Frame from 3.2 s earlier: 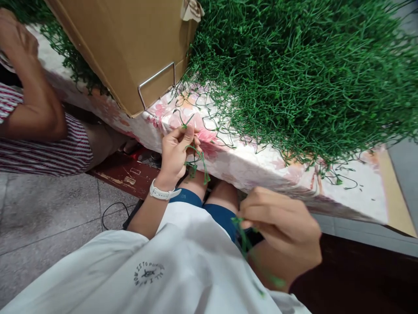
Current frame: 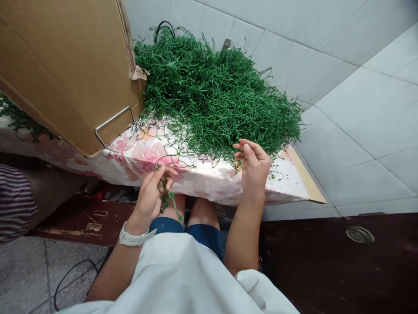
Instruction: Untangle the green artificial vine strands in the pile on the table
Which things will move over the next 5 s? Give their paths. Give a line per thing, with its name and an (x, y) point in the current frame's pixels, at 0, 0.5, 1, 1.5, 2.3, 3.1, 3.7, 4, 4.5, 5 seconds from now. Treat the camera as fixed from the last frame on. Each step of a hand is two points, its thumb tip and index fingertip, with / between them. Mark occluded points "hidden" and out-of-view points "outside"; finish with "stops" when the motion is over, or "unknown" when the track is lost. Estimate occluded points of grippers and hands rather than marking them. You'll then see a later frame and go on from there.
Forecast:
small bunch of green vine strands: (164, 192) (177, 187) (176, 187) (174, 194) hidden (136, 171) (166, 183) (170, 183) (106, 168) (136, 174)
left hand: (167, 164)/(176, 177) (158, 158)/(168, 157) (161, 159)/(175, 161) (156, 161)/(165, 184) unknown
right hand: (244, 147)/(241, 143) (220, 163)/(218, 163) (187, 186)/(190, 199) (188, 206)/(192, 215) (235, 183)/(230, 191) (196, 207)/(198, 221) (179, 201)/(183, 218) (198, 195)/(198, 215) (303, 214)/(286, 235) (282, 86)/(285, 82)

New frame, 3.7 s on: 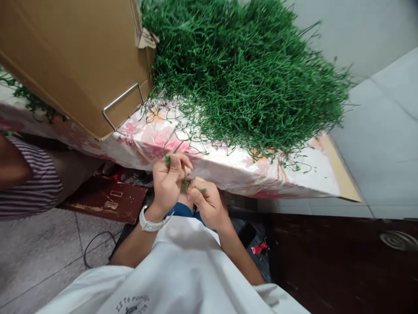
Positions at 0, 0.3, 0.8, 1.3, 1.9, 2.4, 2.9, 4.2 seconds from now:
small bunch of green vine strands: (176, 170) (180, 170) (110, 151) (143, 159) (181, 175) (193, 177) (193, 170) (163, 175)
left hand: (173, 153)/(186, 168) (181, 161)/(191, 175) (108, 139)/(133, 158) (137, 142)/(154, 163) (149, 137)/(161, 149) (193, 157)/(197, 146) (190, 154)/(193, 163) (154, 138)/(158, 155)
right hand: (191, 190)/(194, 207) (210, 184)/(210, 204) (354, 220)/(319, 239) (339, 42)/(342, 37) (207, 167)/(203, 165) (198, 175)/(195, 184) (201, 174)/(199, 168) (206, 185)/(205, 192)

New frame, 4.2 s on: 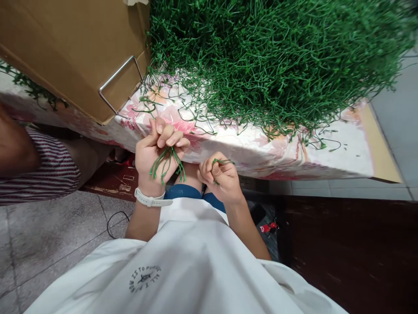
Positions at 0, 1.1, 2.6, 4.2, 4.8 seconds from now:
small bunch of green vine strands: (167, 157) (193, 151) (198, 167) (184, 137) (201, 155)
left hand: (154, 117)/(159, 135) (186, 119)/(192, 131) (193, 131)/(190, 153) (172, 102)/(176, 115) (187, 120)/(189, 121)
right hand: (212, 165)/(211, 174) (302, 89)/(281, 104) (203, 170)/(206, 179) (378, 5)/(323, 48) (213, 153)/(215, 175)

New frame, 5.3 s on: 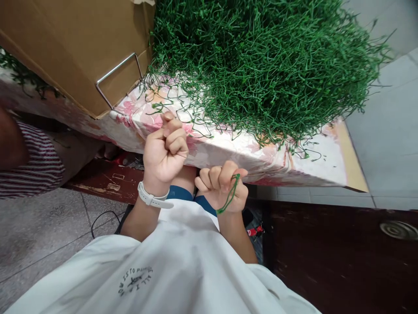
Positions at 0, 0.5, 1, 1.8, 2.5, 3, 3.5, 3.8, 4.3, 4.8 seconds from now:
small bunch of green vine strands: (162, 113) (164, 110) (184, 116) hidden hidden hidden hidden hidden hidden hidden
left hand: (172, 125)/(165, 118) (165, 122)/(167, 123) (182, 134)/(186, 137) (363, 139)/(361, 144) outside outside outside outside unknown
right hand: (241, 165)/(225, 188) (297, 129)/(257, 150) unknown

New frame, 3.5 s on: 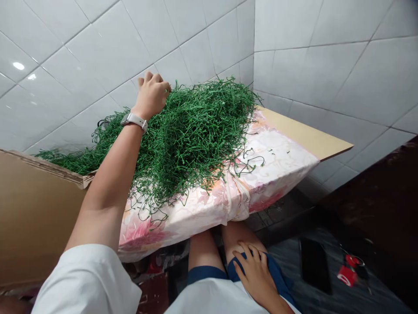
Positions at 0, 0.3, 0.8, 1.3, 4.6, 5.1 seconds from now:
long green vine strand: hidden (158, 65) (112, 20) (96, 19) hidden hidden
left hand: (168, 96)/(174, 95) (151, 65)/(153, 59) outside (67, 7)/(77, 0) (115, 165)/(119, 164) (94, 167)/(102, 163)

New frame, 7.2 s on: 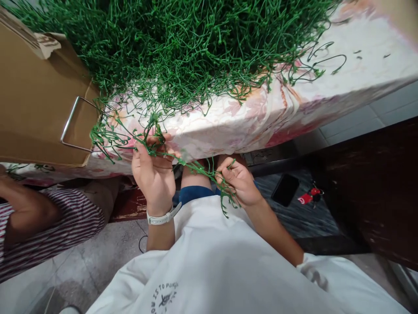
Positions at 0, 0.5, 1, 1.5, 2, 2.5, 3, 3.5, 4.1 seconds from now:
tangled clump of green vine strands: (167, 153) (162, 147) (160, 155) (182, 160) (219, 186) (201, 162) (211, 166) (205, 166) (179, 120)
left hand: (143, 141)/(155, 141) (140, 131)/(153, 133) (111, 132)/(118, 128) (136, 159)/(149, 158) (188, 203)/(184, 181) (195, 165)/(201, 167) (201, 171)/(207, 168) (195, 167)/(201, 172) (170, 110)/(180, 118)
right hand: (222, 168)/(222, 172) (203, 189)/(198, 175) (217, 165)/(213, 165) (229, 159)/(225, 165) (237, 157)/(231, 164) (244, 143)/(226, 144) (226, 150)/(224, 148) (241, 137)/(233, 153) (221, 72)/(221, 91)

